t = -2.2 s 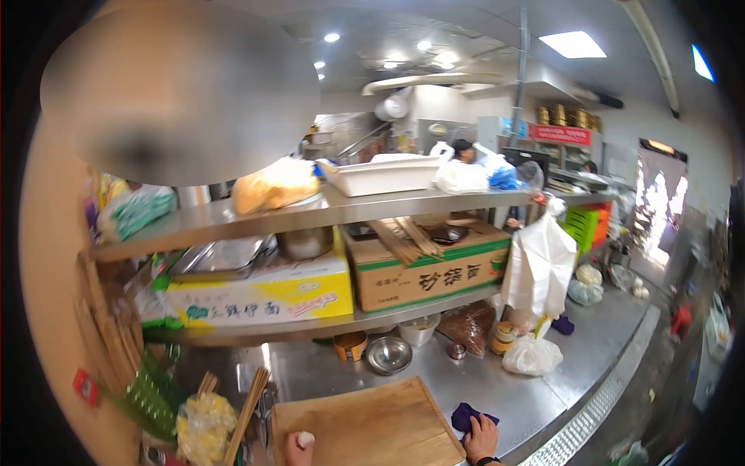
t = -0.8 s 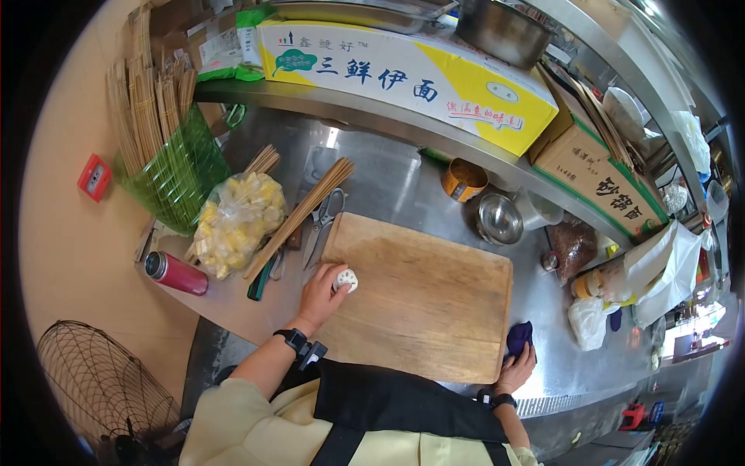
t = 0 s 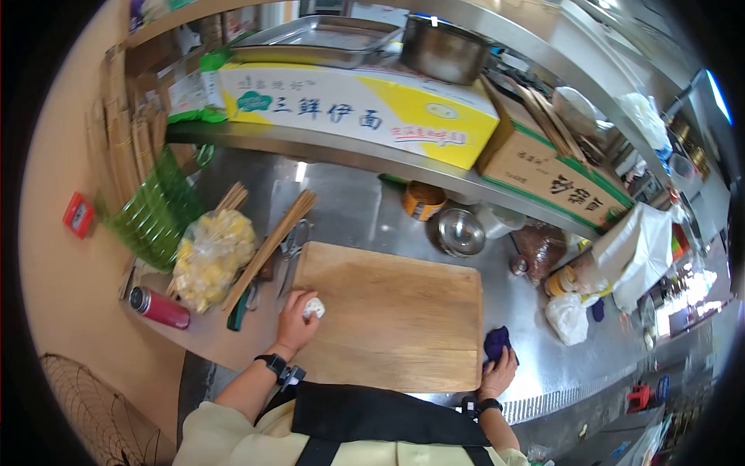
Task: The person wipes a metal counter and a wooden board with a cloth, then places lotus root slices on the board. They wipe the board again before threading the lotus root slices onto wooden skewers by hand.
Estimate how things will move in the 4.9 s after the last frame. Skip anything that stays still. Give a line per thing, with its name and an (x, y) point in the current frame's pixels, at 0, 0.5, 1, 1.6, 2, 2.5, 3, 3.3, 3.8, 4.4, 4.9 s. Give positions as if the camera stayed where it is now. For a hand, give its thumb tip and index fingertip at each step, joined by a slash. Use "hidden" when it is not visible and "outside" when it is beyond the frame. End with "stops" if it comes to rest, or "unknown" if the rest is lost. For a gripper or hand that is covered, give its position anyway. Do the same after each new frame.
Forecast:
large lotus root slice: hidden hidden hidden hidden hidden (316, 296) (286, 312) (286, 313) (320, 322) stops
lotus root slice: hidden hidden hidden hidden (307, 315) (321, 319) (318, 319) (346, 313) (389, 302) (369, 307) (369, 307)
left hand: (313, 313)/(313, 295) (313, 299)/(313, 286) (302, 291)/(296, 276) (310, 306)/(308, 290) (305, 318)/(304, 307) (307, 299)/(304, 290) (281, 310)/(283, 309) (282, 310)/(284, 310) (318, 319)/(320, 315) (260, 299)/(260, 287) (250, 283)/(246, 266)

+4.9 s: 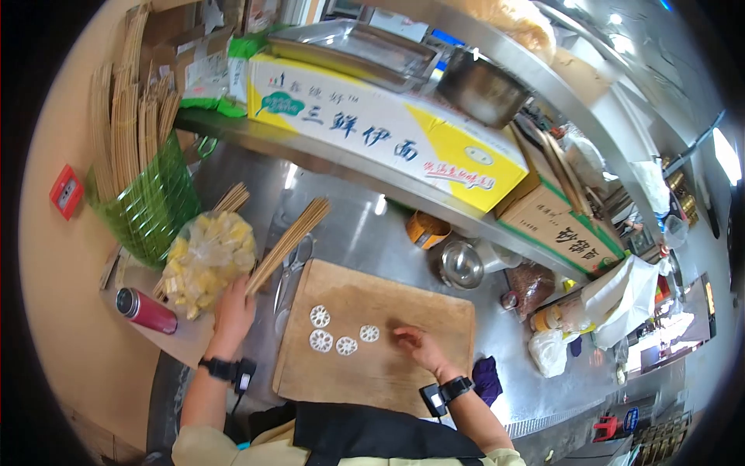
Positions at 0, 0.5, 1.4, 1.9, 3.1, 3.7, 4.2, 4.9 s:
bundle of wooden skewers: (279, 253) (404, 301) (423, 375) (432, 391) (446, 392) (447, 393) (446, 391) (463, 383)
large lotus root slice: (321, 340) (321, 340) (321, 340) (321, 340) (411, 366) (409, 366) (428, 378) (452, 388)
left hand: (251, 298)/(248, 280) (349, 361)/(355, 350) (380, 356)/(377, 354) (397, 387)/(394, 387) (409, 362)/(405, 355) (408, 363)/(404, 356) (425, 377)/(426, 371) (320, 325)/(313, 312)
right hand: (398, 344)/(391, 331) (399, 291)/(397, 285) (412, 393)/(403, 386) (434, 413)/(430, 409) (455, 415)/(457, 409) (457, 418)/(458, 412) (457, 412)/(456, 407) (476, 402)/(469, 393)

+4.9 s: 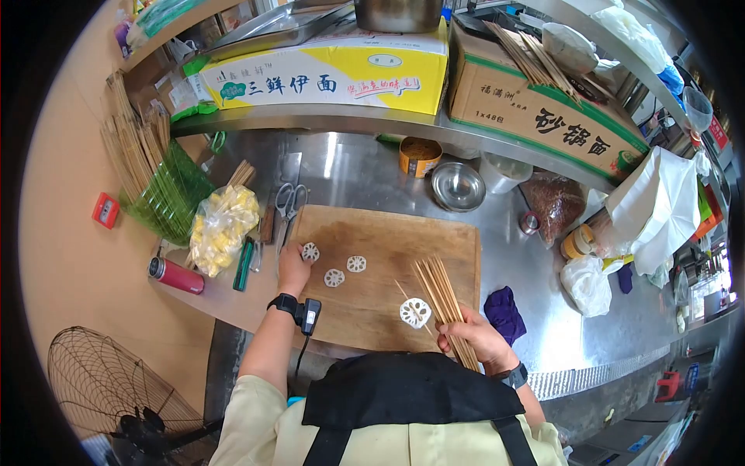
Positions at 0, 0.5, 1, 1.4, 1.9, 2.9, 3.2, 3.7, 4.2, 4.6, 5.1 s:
lotus root slice: (310, 253) (350, 257) (375, 271) (390, 288) (389, 284) (415, 298) (406, 303) (412, 304) (403, 298) (371, 262) (387, 271)
lotus root slice: (356, 264) (356, 264) (356, 264) (356, 264) (356, 264) (356, 258) (363, 253) (372, 274) stops
left hand: (309, 261)/(302, 250) (344, 257)/(342, 252) (371, 274)/(370, 263) (386, 289)/(386, 276) (385, 281)/(388, 274) (356, 262)/(354, 255) (355, 258)/(356, 255) (394, 301)/(392, 294) (396, 292)/(391, 291) (366, 260)/(365, 254) (383, 268)/(381, 263)
right hand: (442, 330)/(437, 320) (428, 335)/(423, 320) (428, 341)/(420, 322) (426, 340)/(424, 323) (427, 337)/(424, 323) (437, 330)/(434, 316) (428, 334)/(425, 320) (432, 334)/(426, 318) (427, 335)/(426, 322) (429, 334)/(431, 323) (432, 333)/(429, 315)

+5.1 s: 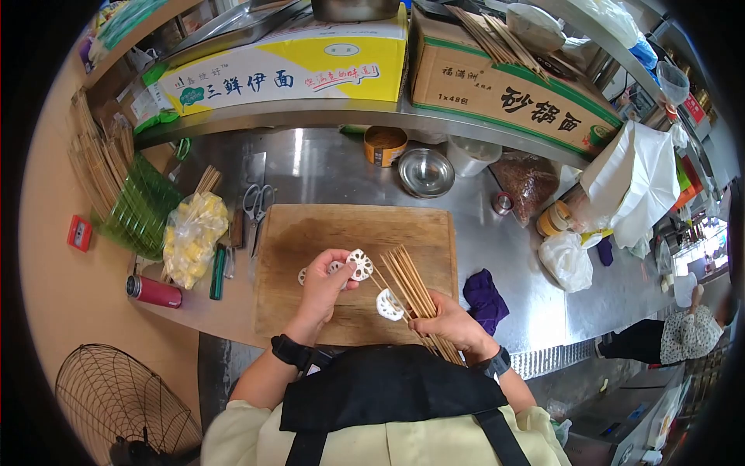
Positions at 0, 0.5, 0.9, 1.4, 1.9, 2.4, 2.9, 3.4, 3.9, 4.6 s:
large lotus root slice: (390, 305) (386, 307) (388, 306) (403, 311) (406, 315) (401, 318) stops
lotus root slice: (359, 266) (359, 267) (372, 279) (391, 292) (394, 295) (389, 295) (387, 298) hidden hidden hidden
lotus root slice: (335, 268) (335, 268) (335, 268) (335, 268) (355, 265) (359, 260) (361, 276) (365, 300) (374, 299) (386, 304)
lotus root slice: (304, 276) (304, 276) (304, 276) (304, 276) (304, 276) (304, 276) (304, 276) (304, 276) (309, 280) (353, 261)
left hand: (354, 263)/(352, 258) (351, 265)/(352, 260) (367, 278)/(370, 270) (385, 294)/(390, 283) (360, 256)/(363, 249) (355, 258)/(352, 253) (358, 271)/(360, 265) (369, 293)/(372, 276) (311, 279)/(308, 271) (348, 257)/(349, 250)

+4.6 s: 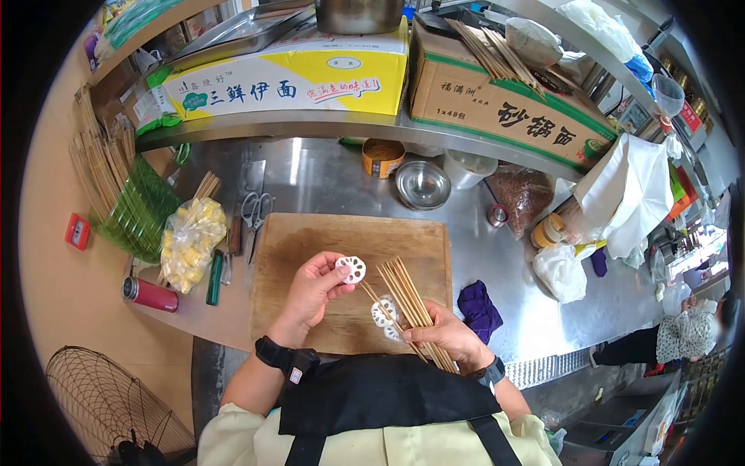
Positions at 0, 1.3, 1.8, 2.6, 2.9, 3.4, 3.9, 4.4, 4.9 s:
bundle of wooden skewers: (416, 313) (432, 312) (477, 273) (470, 285) (469, 288) (457, 293) (428, 300) (410, 301) (401, 301)
large lotus root slice: (393, 331) (407, 323) (446, 252) (425, 272) (428, 271) (422, 282) (400, 305) (387, 310) (377, 315)
lotus root slice: (383, 312) hidden hidden (508, 295) (522, 301) (522, 315) (466, 336) (415, 352) (385, 343)
lotus root slice: (350, 270) (407, 305) (452, 227) (454, 240) (450, 242) (429, 254) (398, 280) (312, 210) (330, 230)
left hand: (346, 267)/(346, 260) (400, 307)/(404, 285) (466, 325)/(473, 316) (441, 306)/(448, 307) (441, 305)/(451, 301) (401, 279)/(399, 269) (392, 272)/(387, 269) (303, 205)/(306, 208) (325, 223)/(325, 214)
right hand: (402, 336)/(401, 318) (417, 323)/(413, 309) (462, 255)/(458, 239) (463, 267)/(452, 249) (459, 269)/(451, 247) (440, 282)/(431, 261) (407, 312)/(407, 271) (395, 316)/(393, 280) (385, 318)/(385, 279)

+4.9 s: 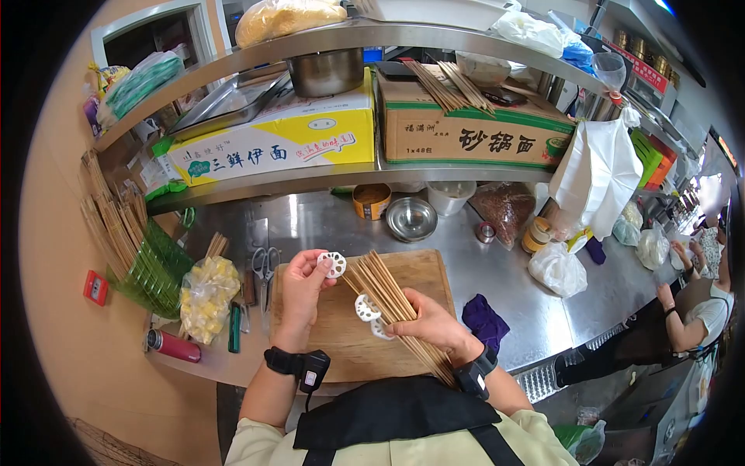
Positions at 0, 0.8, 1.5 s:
bundle of wooden skewers: (400, 315) (401, 313) (419, 306)
lotus root slice: (367, 308) (368, 306) (390, 311)
lotus root slice: (332, 264) (346, 281) (376, 292)
left hand: (327, 259)/(326, 252) (341, 276)/(344, 268) (371, 290)/(371, 279)
right hand: (388, 331)/(384, 299) (388, 327)/(385, 298) (407, 315)/(403, 287)

